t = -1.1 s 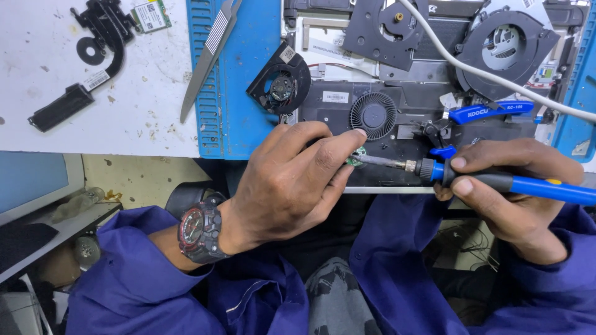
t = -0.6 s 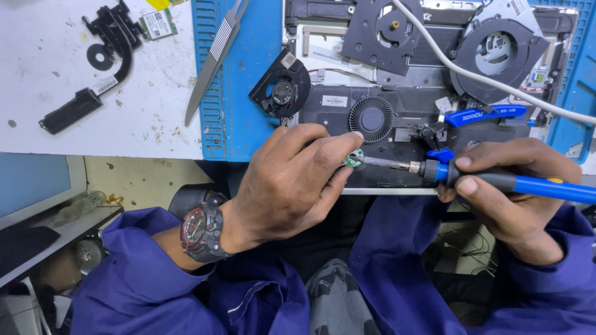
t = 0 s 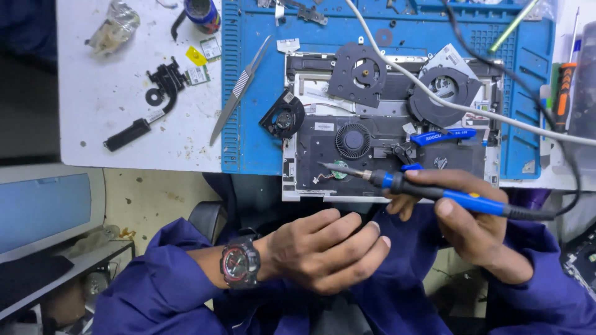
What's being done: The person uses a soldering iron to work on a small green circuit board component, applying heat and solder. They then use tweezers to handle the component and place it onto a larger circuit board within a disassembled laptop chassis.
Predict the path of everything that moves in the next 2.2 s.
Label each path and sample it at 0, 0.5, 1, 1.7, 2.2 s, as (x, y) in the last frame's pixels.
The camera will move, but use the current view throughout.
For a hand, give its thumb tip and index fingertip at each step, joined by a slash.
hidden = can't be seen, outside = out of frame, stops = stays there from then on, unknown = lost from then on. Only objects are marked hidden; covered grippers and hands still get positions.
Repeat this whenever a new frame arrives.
blue and black soldering iron: (430, 193) (367, 224) (194, 138) (351, 158) (362, 155)
left hand: (375, 256)/(385, 243) (387, 271)/(386, 232) (223, 144)/(214, 145) (396, 264)/(379, 202) (134, 30)/(92, 20)
right hand: (441, 205)/(414, 172) (381, 250)/(364, 194) (380, 239)/(359, 210) (393, 207)/(391, 165) (406, 206)/(395, 170)

